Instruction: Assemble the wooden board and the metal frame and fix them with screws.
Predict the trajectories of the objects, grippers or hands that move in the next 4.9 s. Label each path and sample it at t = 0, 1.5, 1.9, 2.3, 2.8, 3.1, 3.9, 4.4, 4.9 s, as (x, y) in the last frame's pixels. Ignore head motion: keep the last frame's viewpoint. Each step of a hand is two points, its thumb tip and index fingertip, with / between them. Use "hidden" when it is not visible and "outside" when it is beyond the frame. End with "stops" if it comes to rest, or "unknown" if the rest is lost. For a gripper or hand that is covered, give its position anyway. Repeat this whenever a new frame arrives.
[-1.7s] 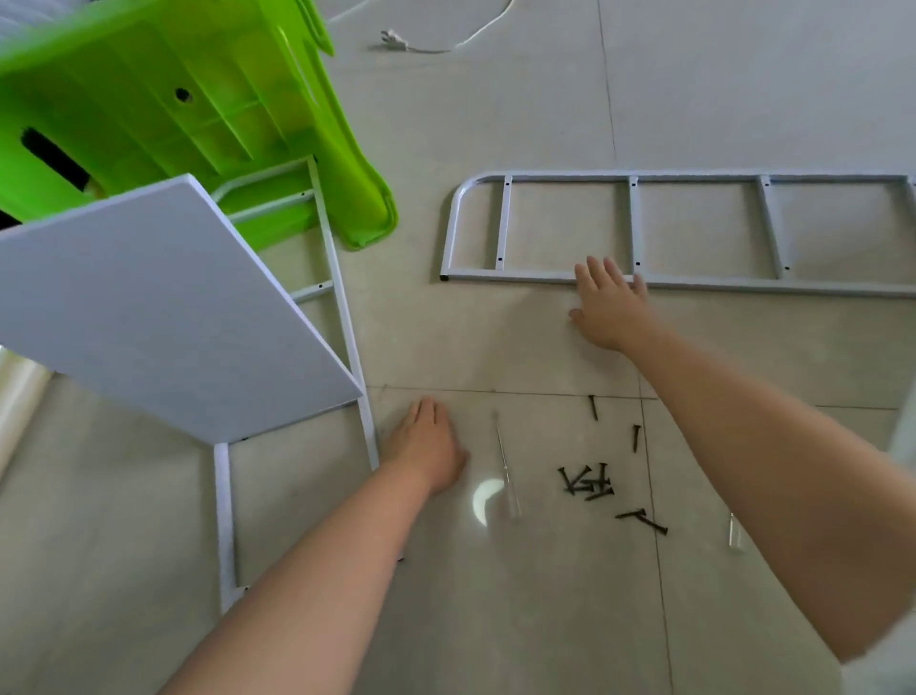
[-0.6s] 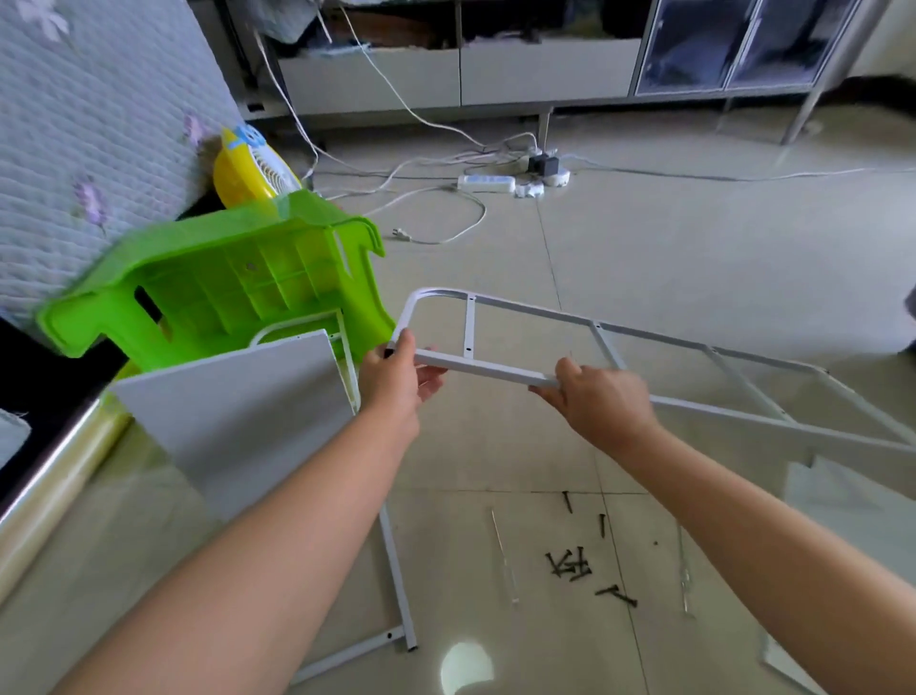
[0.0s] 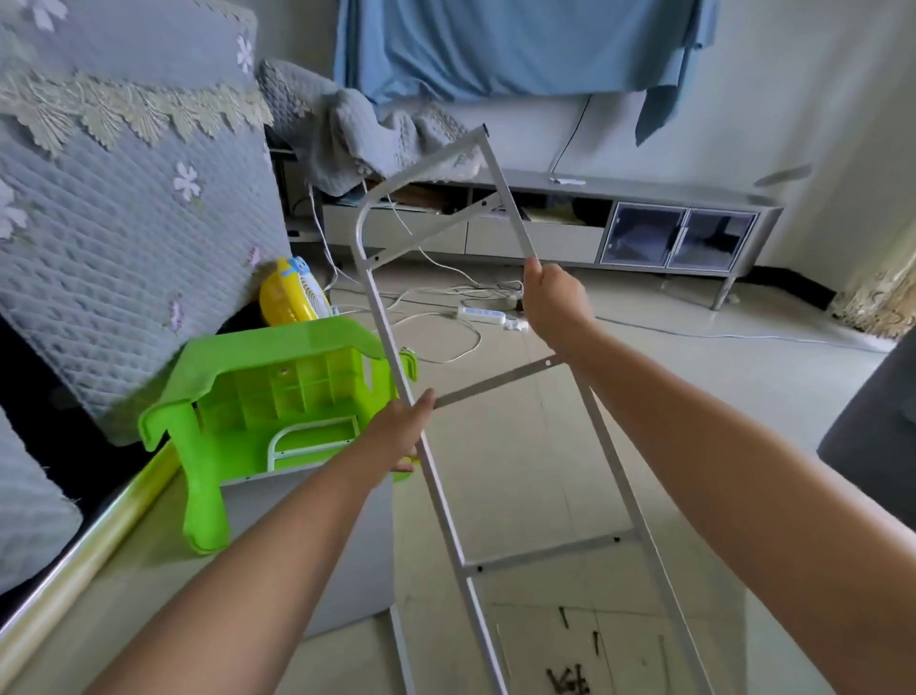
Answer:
white ladder-shaped metal frame: (522, 459) (320, 431) (319, 443) (322, 461) (324, 470) (320, 475) (316, 480) (321, 484) (292, 487)
left hand: (436, 387)/(422, 412) (243, 464)/(260, 447) (244, 484)/(222, 496) (238, 510)/(218, 514) (236, 522)/(210, 537) (238, 526)/(213, 538) (228, 541)/(214, 548) (332, 510)/(330, 499) (428, 495)/(406, 469)
right hand: (536, 262)/(532, 273) (389, 446)/(382, 424) (386, 451)/(381, 447) (388, 474)/(391, 468) (392, 481)/(396, 477) (384, 486)/(389, 482) (387, 489)/(383, 476) (405, 483)/(395, 464) (554, 607)/(563, 599)

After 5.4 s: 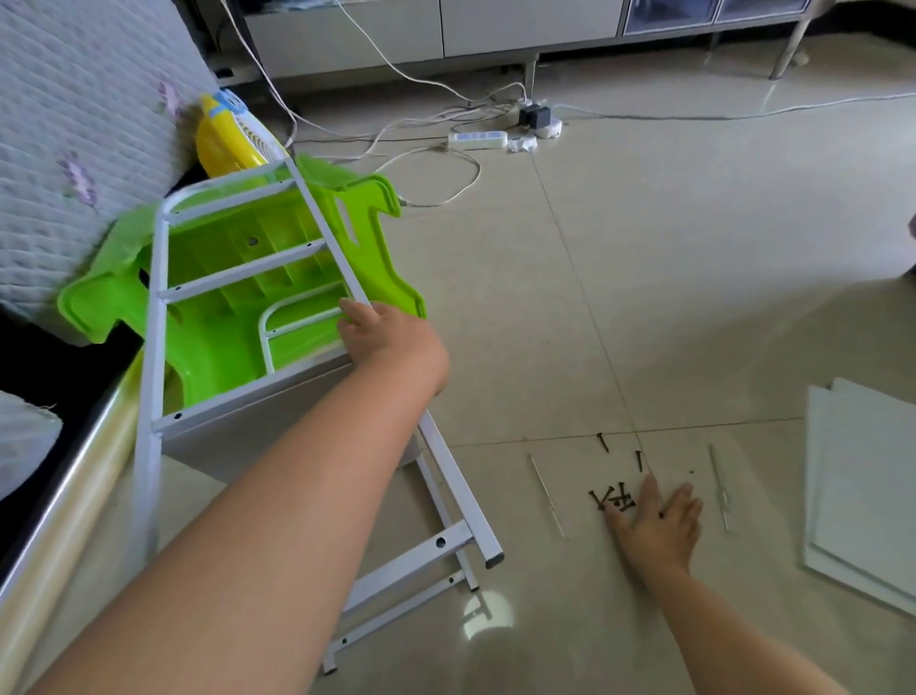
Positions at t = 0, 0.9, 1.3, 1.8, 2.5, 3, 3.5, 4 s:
single black screw: hidden hidden hidden hidden hidden (369, 347) (371, 351) (370, 369)
bunch of black screws: (615, 499) (595, 486) (563, 480) (554, 488) stops
left hand: (403, 357)/(384, 319) (412, 337)/(395, 330) (416, 321)/(372, 273) (422, 305)/(376, 278) (246, 393)/(248, 381) (160, 429)/(173, 432) (152, 429)/(167, 432) (146, 439)/(142, 449)
right hand: (606, 498)/(653, 472) (533, 459)/(533, 432) (562, 476)/(566, 473) (564, 461)/(566, 470) (371, 324)/(359, 328) (370, 336)/(361, 343) (374, 334)/(364, 346) (373, 349)/(369, 357)

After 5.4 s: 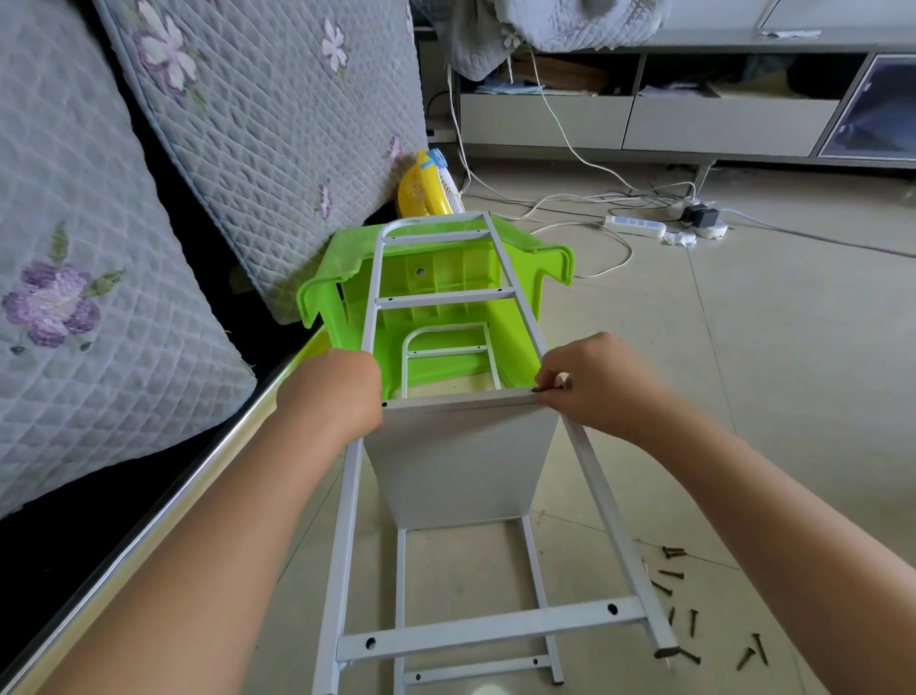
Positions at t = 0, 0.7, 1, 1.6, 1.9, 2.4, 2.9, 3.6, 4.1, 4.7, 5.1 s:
single black screw: (544, 388) (561, 381) (562, 379) (565, 380) (570, 359) (546, 376) (543, 381) (541, 393) stops
left hand: (357, 409)/(355, 416) (360, 406)/(355, 414) (406, 382)/(410, 383) (426, 392)/(443, 396) (420, 396)/(446, 385) (427, 390)/(455, 363) (422, 399)/(458, 358) (398, 470)/(435, 419) (400, 470)/(434, 418) (399, 481)/(435, 430) (394, 475)/(433, 428)
right hand: (537, 386)/(535, 380) (561, 381)/(564, 391) (560, 382)/(564, 390) (565, 383)/(567, 394) (576, 353)/(564, 364) (549, 356)/(534, 352) (549, 360)/(535, 357) (542, 373)/(525, 374) (544, 382)/(539, 398) (510, 395)/(565, 398) (540, 382)/(527, 384)

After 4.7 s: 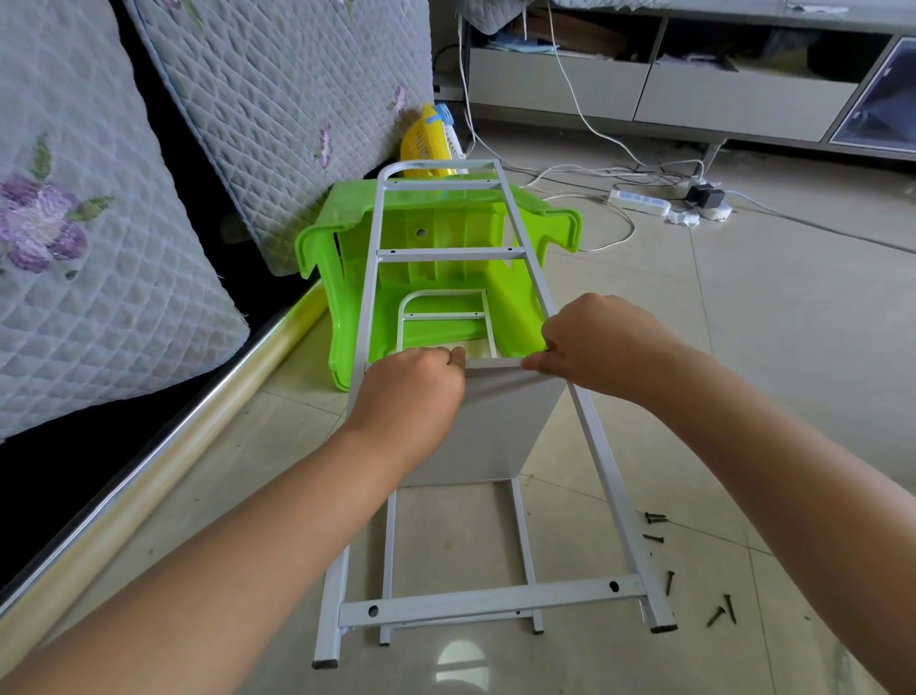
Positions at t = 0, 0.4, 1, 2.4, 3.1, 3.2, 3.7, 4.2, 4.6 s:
clear-handled screwdriver: hidden hidden hidden (611, 293) (608, 287) (607, 286) (583, 286) (572, 278) (577, 280)
left hand: (398, 432)/(435, 382) (393, 425)/(434, 381) (423, 367)/(443, 363) (499, 363)/(490, 307) stops
right hand: (515, 350)/(571, 356) (546, 339)/(532, 341) (628, 478)/(625, 489) (624, 259)/(620, 284) (612, 250)/(618, 275) (601, 249)/(617, 276) (568, 240)/(584, 269) (556, 233)/(575, 249) (550, 250)/(571, 273)

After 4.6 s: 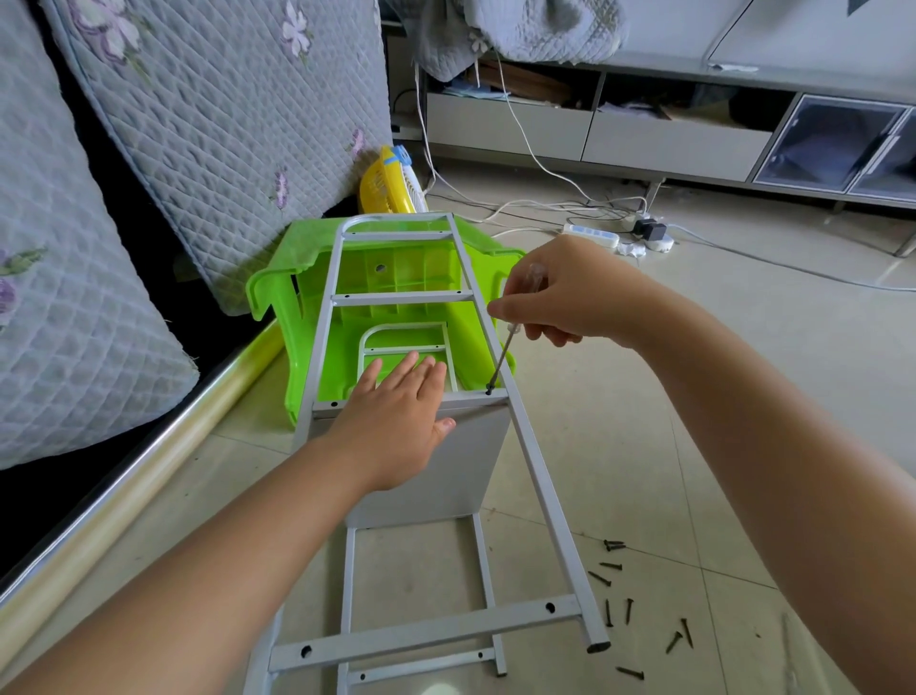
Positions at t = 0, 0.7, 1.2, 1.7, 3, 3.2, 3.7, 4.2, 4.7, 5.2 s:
clear-handled screwdriver: (514, 327) (510, 334) (506, 338) (505, 330) (502, 332) (502, 330) (487, 340) (505, 328) (508, 338) (509, 321)
left hand: (447, 409)/(439, 351) (448, 408)/(438, 350) (412, 407)/(408, 353) (409, 395)/(399, 342) (407, 391)/(400, 339) (406, 393)/(399, 341) (395, 380)/(350, 345) (395, 379)/(348, 344) stops
right hand: (487, 300)/(508, 321) (472, 306)/(507, 334) (458, 283)/(501, 322) (471, 261)/(507, 291) (480, 274)/(525, 299) (501, 288)/(495, 300) (449, 276)/(504, 306) (476, 267)/(527, 298) (492, 281)/(542, 294) (493, 300)/(503, 295)

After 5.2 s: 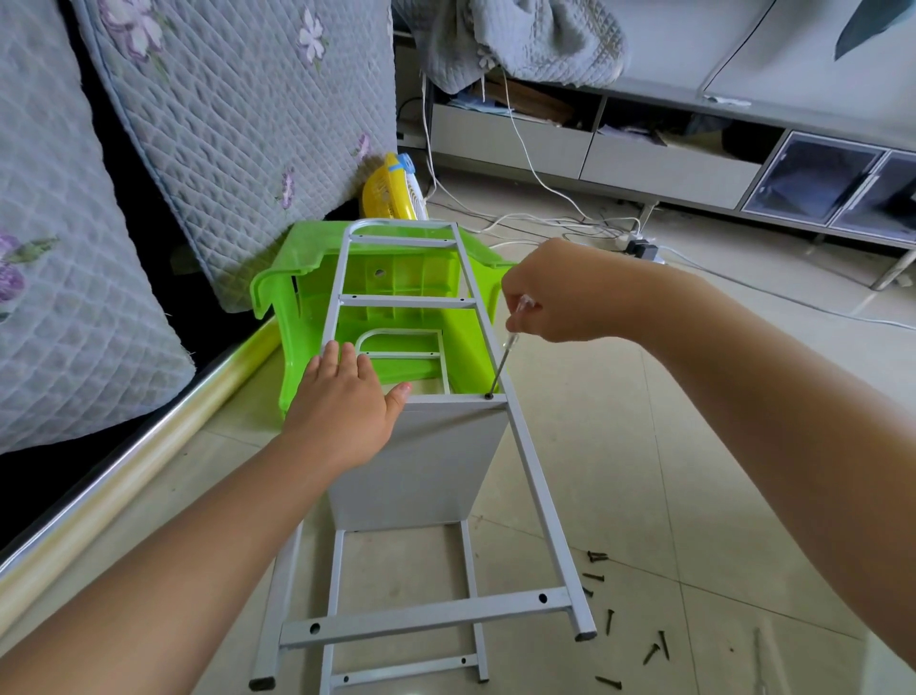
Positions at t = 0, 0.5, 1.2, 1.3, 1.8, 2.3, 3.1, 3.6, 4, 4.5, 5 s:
clear-handled screwdriver: (512, 335) (505, 348) (504, 334) (501, 335) (509, 341) (493, 355) (507, 340) (508, 347) (511, 340) (547, 340) (588, 510)
left hand: (400, 380)/(355, 346) (398, 381)/(358, 348) (399, 377)/(358, 347) (398, 378)/(358, 348) (403, 378)/(364, 345) (398, 374)/(364, 345) (400, 378)/(365, 347) (401, 379)/(368, 348) (401, 376)/(366, 346) (402, 379)/(372, 351) (541, 391)/(505, 356)
right hand: (498, 314)/(507, 310) (497, 326)/(492, 323) (504, 309)/(501, 298) (493, 313)/(492, 308) (515, 299)/(538, 307) (485, 328)/(487, 324) (502, 309)/(505, 314) (500, 302)/(521, 319) (502, 323)/(509, 325) (559, 314)/(576, 342) (608, 512)/(598, 526)

